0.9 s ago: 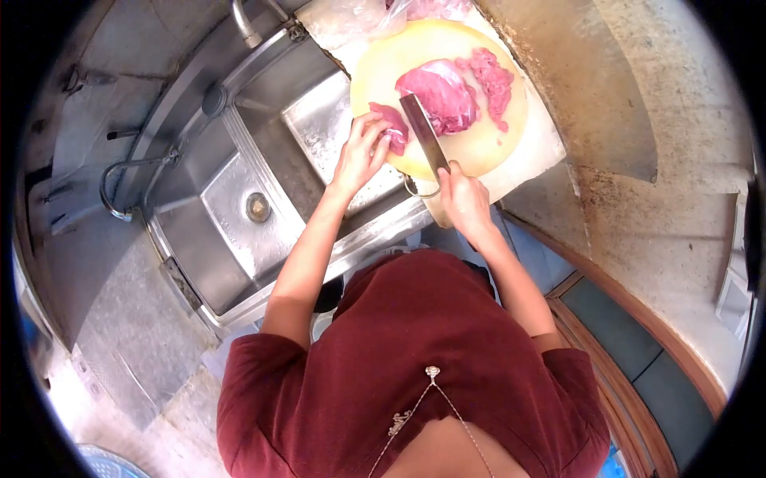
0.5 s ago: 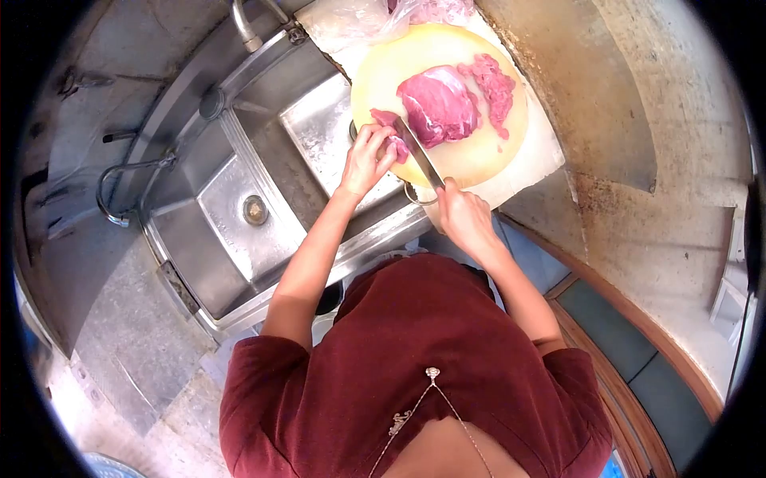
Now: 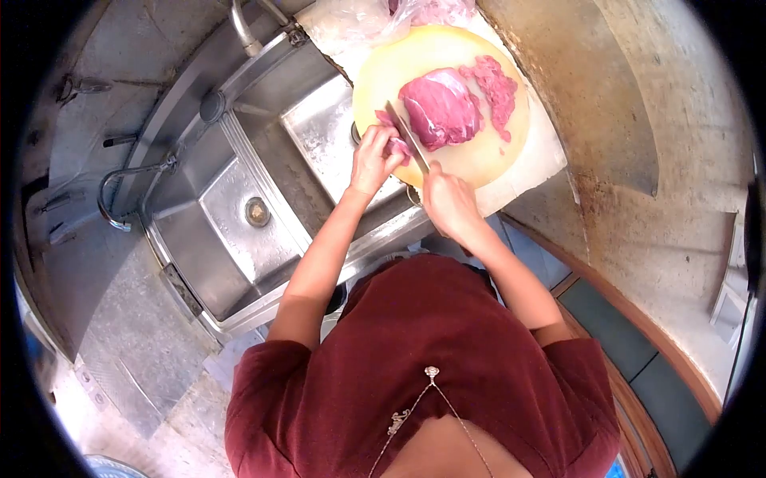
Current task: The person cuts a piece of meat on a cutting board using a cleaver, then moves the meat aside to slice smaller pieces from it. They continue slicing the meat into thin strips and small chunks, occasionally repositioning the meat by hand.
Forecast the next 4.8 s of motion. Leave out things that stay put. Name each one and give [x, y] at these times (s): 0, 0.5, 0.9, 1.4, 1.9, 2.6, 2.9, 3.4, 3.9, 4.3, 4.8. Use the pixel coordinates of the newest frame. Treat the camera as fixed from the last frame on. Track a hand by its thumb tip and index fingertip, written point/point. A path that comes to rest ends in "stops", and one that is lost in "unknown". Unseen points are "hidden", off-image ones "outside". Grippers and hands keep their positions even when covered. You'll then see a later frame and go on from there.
steel cleaver with dark handle: [410, 142] [404, 130] [392, 112] [390, 106] [392, 110] [420, 153] [410, 149] [401, 110] [527, 176] [521, 182] [517, 185]
large chunk of raw meat: [440, 108] [440, 108] [440, 108] [440, 108] [440, 108] [440, 108] [440, 108] [440, 108] [447, 106] [454, 110] [421, 47]
small piece of raw meat: [394, 137] [396, 136] [388, 127] [386, 125] [382, 126] [379, 143] [379, 144] [378, 154] [403, 137] stops
left hand: [398, 148]/[395, 133] [399, 145]/[394, 132] [395, 144]/[393, 132] [389, 139]/[384, 133] [381, 130]/[373, 118] [374, 138]/[370, 131] [378, 136]/[372, 130] [391, 147]/[387, 138] [441, 98]/[424, 74] [453, 107]/[454, 83] [409, 44]/[407, 37]
right hand: [430, 180]/[435, 179] [420, 165]/[427, 166] [404, 147]/[412, 145] [403, 135]/[411, 137] [405, 135]/[414, 139] [434, 181]/[440, 183] [424, 184]/[431, 179] [417, 137]/[421, 136] [525, 205]/[523, 208] [521, 209]/[519, 211] [517, 212]/[515, 213]

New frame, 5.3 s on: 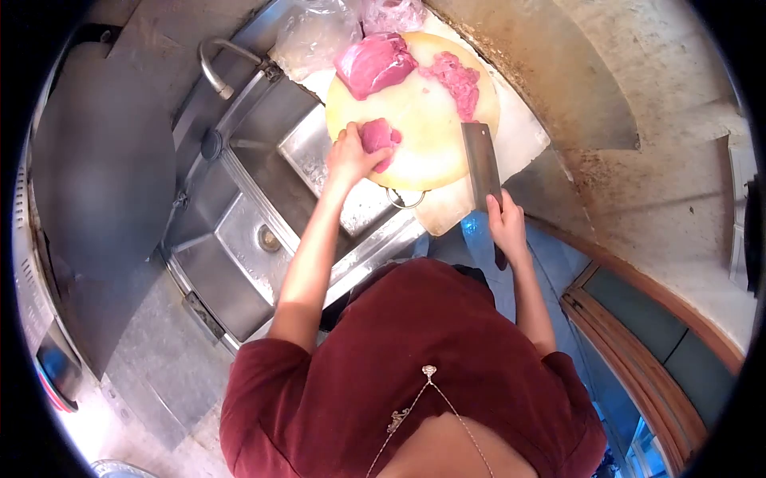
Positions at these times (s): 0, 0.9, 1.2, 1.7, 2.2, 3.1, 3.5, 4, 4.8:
steel cleaver with dark handle: [483, 170] [487, 176] [478, 172] [477, 173] [421, 153] [423, 157] [396, 131] [387, 127] [424, 158]
small piece of raw meat: [379, 143] [379, 139] [381, 139] [404, 156] [408, 160] [406, 155] [405, 150] [405, 149] [409, 159]
left hand: [386, 146]/[360, 131] [372, 110]/[356, 101] [384, 147]/[372, 134] [400, 153]/[407, 142] [407, 158]/[406, 146] [408, 157]/[404, 147] [409, 158]/[406, 150] [407, 158]/[406, 145] [405, 158]/[403, 153]
right hand: [490, 197]/[492, 201] [493, 202]/[495, 206] [489, 197]/[494, 203] [488, 199]/[490, 204] [455, 179]/[456, 173] [463, 179]/[459, 169] [427, 152]/[427, 144] [419, 144]/[420, 139] [461, 179]/[456, 167]

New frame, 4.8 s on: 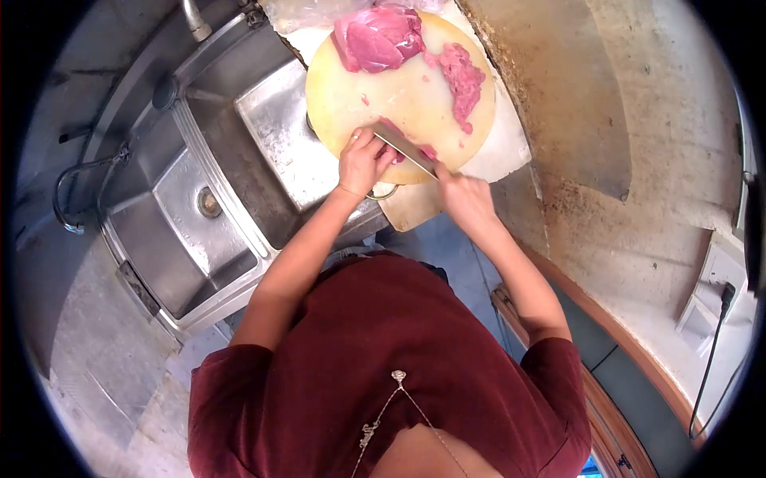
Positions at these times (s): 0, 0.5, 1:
steel cleaver with dark handle: [409, 152] [403, 148] [392, 126]
right hand: [445, 183]/[442, 169] [441, 174]/[442, 168] [421, 145]/[422, 139]

